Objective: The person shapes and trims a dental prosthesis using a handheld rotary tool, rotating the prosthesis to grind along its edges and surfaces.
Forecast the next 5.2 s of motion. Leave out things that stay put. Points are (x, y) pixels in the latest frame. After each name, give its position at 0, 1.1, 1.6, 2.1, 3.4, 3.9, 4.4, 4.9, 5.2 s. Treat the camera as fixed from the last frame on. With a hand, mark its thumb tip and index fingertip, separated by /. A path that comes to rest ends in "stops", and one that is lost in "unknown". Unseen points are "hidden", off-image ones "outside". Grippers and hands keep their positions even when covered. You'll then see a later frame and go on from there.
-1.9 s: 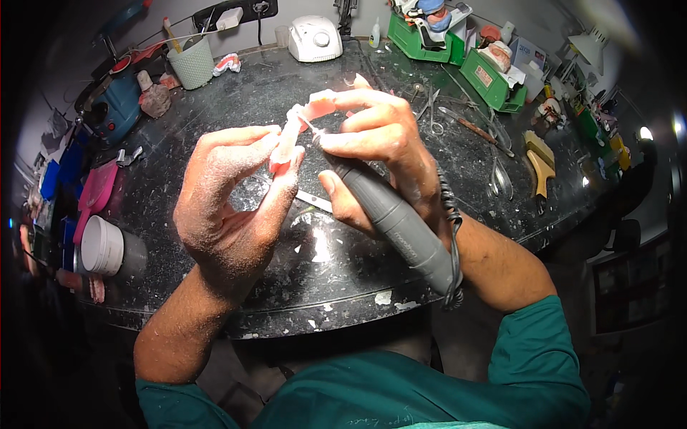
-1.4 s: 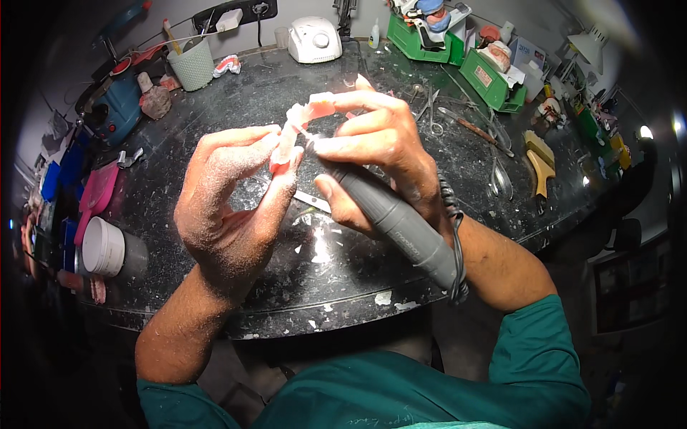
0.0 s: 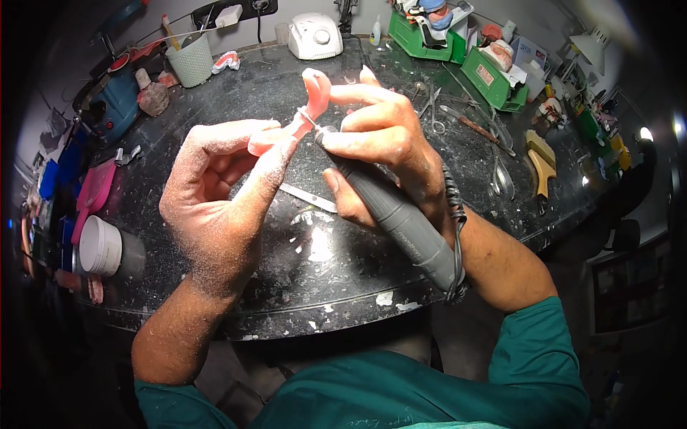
left hand: (284, 155)/(259, 129) (280, 145)/(262, 126) (288, 157)/(265, 129) (286, 169)/(272, 139) (294, 157)/(295, 138) (293, 156)/(294, 138) (292, 156)/(293, 138) (283, 158)/(276, 135) (283, 160)/(276, 136)

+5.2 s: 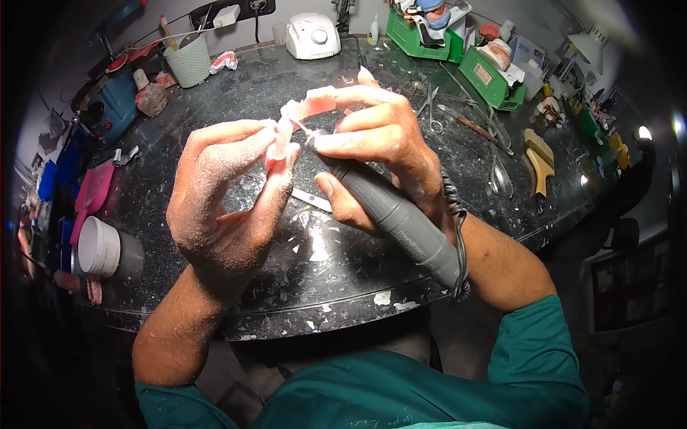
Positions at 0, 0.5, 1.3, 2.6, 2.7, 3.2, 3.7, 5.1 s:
left hand: (279, 160)/(272, 136) (281, 161)/(267, 134) (279, 157)/(256, 130) (279, 154)/(254, 129) (278, 156)/(252, 126) (274, 142)/(253, 127) (271, 142)/(248, 128) (275, 149)/(251, 125)

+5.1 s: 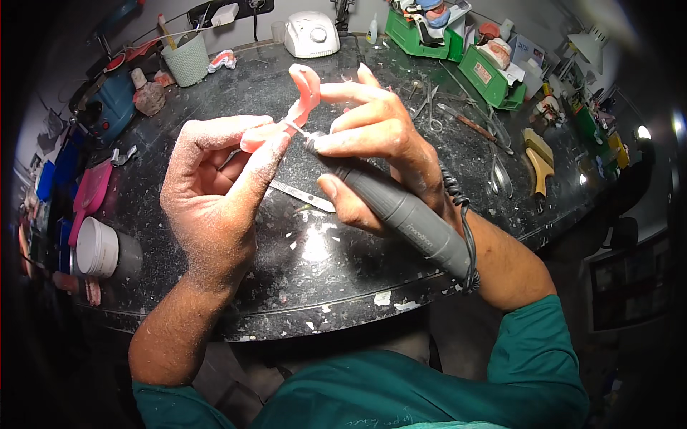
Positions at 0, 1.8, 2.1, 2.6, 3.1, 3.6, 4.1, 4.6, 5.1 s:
left hand: (275, 148)/(251, 123) (282, 146)/(276, 124) (283, 147)/(277, 126) (282, 147)/(272, 128) (282, 148)/(268, 130) stops
right hand: (326, 179)/(326, 152) (326, 182)/(316, 158) (320, 188)/(315, 165) (323, 185)/(315, 164) (327, 180)/(318, 149) (330, 178)/(325, 142) stops

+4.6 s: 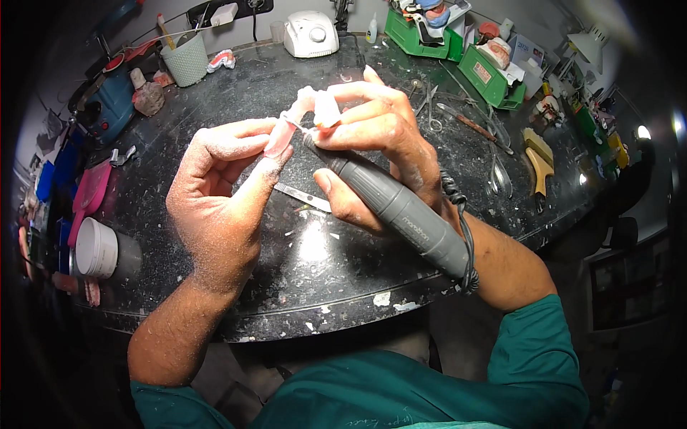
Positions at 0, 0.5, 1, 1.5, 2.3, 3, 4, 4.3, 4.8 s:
gray handheld rotary tool: (393, 204) (399, 204) (398, 206) (395, 207) (396, 212) (399, 208) (406, 207) stops
right hand: (332, 175)/(327, 139) (334, 179)/(327, 142) (328, 183)/(322, 145) (325, 182)/(321, 151) (327, 187)/(323, 160) (325, 179)/(323, 158) (334, 176)/(331, 152) stops

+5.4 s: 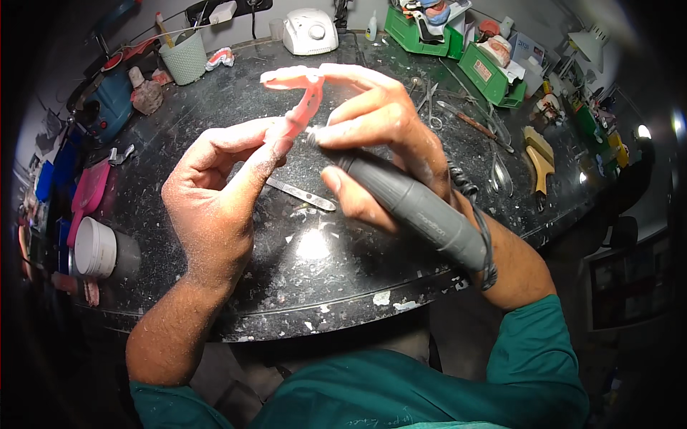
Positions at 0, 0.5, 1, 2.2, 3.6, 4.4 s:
pink dental prosthesis: (307, 105) (302, 105) (302, 104) (308, 101) (307, 100) (262, 121)
gray handheld rotary tool: (406, 198) (405, 197) (400, 194) (398, 200) (432, 131) (400, 169)
left hand: (277, 144)/(271, 128) (276, 142)/(269, 124) (275, 142)/(267, 127) (279, 144)/(270, 130) (272, 143)/(272, 120) (273, 129)/(292, 128)
right hand: (336, 175)/(327, 144) (336, 167)/(329, 137) (333, 170)/(328, 139) (328, 176)/(323, 146) (341, 109)/(345, 75) (313, 153)/(325, 97)

